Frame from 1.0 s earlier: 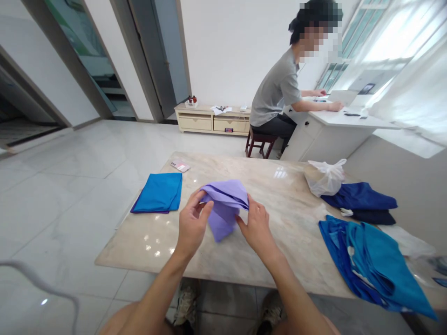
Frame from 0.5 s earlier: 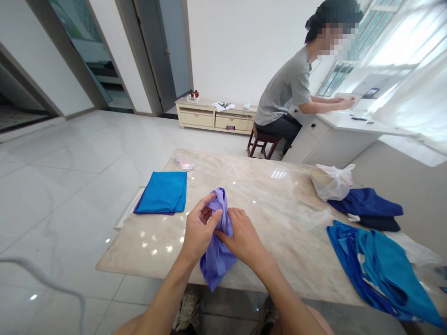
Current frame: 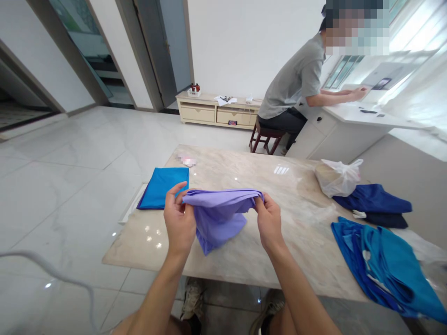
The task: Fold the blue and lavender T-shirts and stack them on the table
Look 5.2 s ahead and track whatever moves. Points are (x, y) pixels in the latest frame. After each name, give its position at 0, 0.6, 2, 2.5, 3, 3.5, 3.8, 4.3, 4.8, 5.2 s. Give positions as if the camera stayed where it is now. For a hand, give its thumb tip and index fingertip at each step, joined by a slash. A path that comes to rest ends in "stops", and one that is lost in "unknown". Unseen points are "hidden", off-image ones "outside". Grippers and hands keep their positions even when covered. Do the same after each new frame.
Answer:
lavender T-shirt: (221, 214) (240, 223) (249, 245) (248, 253) (248, 247) (285, 249) (282, 240) (260, 214) (263, 216) (269, 231)
left hand: (194, 193)/(186, 183) (227, 204)/(214, 193) (225, 214)/(225, 201) (219, 243)/(218, 239) (224, 235)/(226, 229) (263, 238)/(255, 240) (252, 232)/(246, 230) (206, 200)/(210, 196) (200, 208)/(206, 203) (221, 277)/(211, 266)
right hand: (254, 192)/(248, 198) (257, 200)/(253, 204) (271, 210)/(273, 201) (243, 227)/(243, 213) (256, 202)/(252, 206) (371, 220)/(356, 225) (373, 219)/(363, 223) (347, 208)/(338, 212) (379, 217)/(360, 219) (374, 196)/(354, 200)

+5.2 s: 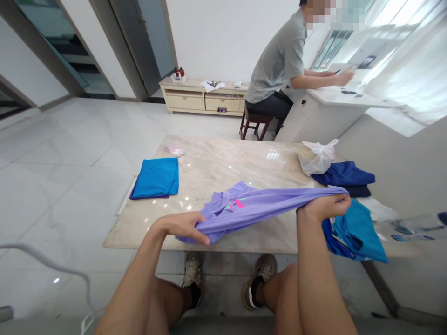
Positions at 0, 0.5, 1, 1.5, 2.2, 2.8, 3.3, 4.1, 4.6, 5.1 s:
lavender T-shirt: (244, 207) (250, 194) (245, 199) (230, 202) (247, 217) (240, 234) (232, 226) (238, 209) (238, 200) (253, 228)
left hand: (207, 247)/(198, 241) (184, 182)/(186, 179) (198, 202)/(202, 200) (191, 217)/(197, 215) (206, 215)/(215, 215) (213, 224)/(213, 211) (205, 213)/(199, 199) (218, 187)/(211, 176) (217, 166)/(214, 157) (199, 282)/(196, 279)
right hand: (330, 171)/(319, 176) (344, 176)/(331, 179) (351, 190)/(339, 193) (265, 195)/(267, 198) (245, 202)/(251, 197) (258, 215)/(262, 208) (249, 210)/(258, 200) (253, 189)/(260, 181) (252, 167)/(258, 160) (313, 294)/(302, 268)

